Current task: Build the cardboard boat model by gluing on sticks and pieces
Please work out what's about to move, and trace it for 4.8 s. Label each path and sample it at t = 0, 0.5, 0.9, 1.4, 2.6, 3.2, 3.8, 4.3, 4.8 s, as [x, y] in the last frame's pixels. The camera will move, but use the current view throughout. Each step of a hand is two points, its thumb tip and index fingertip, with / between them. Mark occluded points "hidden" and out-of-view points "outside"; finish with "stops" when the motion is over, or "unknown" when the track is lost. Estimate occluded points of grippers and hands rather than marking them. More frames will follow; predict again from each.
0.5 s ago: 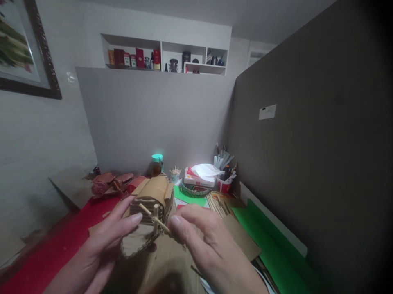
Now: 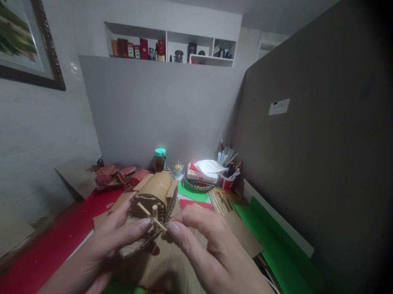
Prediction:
cardboard boat model with stick oar: [152, 209] [153, 211] [152, 210] [152, 210] [152, 209] [148, 207] [142, 198] [139, 195] [143, 197]
left hand: [151, 216]/[146, 187] [161, 217]/[160, 191] [161, 218]/[159, 188] [160, 217]/[160, 192] [160, 212]/[157, 192] [154, 212]/[151, 189] [143, 208]/[140, 198] [141, 203]/[134, 186] [141, 206]/[134, 187]
right hand: [170, 223]/[165, 241] [168, 226]/[169, 245] [170, 224]/[170, 239] [172, 220]/[171, 235] [174, 220]/[171, 233] [180, 207]/[176, 214] [176, 276]/[168, 259] [167, 264]/[163, 253] [154, 240]/[159, 227]

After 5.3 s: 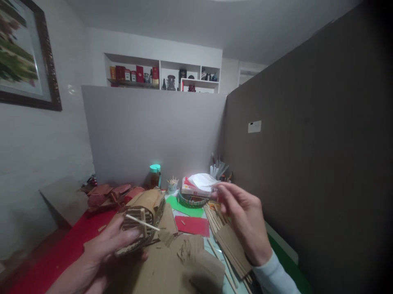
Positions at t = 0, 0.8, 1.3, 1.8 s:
cardboard boat model with stick oar: [142, 217] [149, 225] stops
left hand: [134, 203]/[143, 198] [151, 232]/[148, 210] [158, 234]/[153, 208] unknown
right hand: [219, 186]/[212, 191] [173, 231]/[167, 232] [167, 241]/[160, 246] [166, 242]/[163, 251]

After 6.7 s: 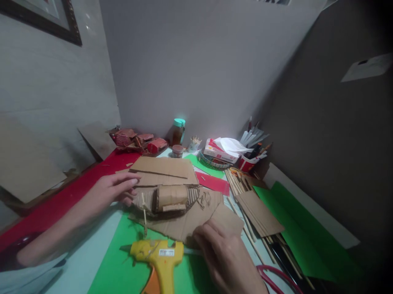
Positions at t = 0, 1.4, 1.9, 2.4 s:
cardboard boat model with stick oar: [169, 200] hidden [172, 204] [175, 204]
right hand: [202, 235]/[196, 246] [202, 233]/[201, 246] [179, 231]/[174, 235] [178, 228]/[174, 234]

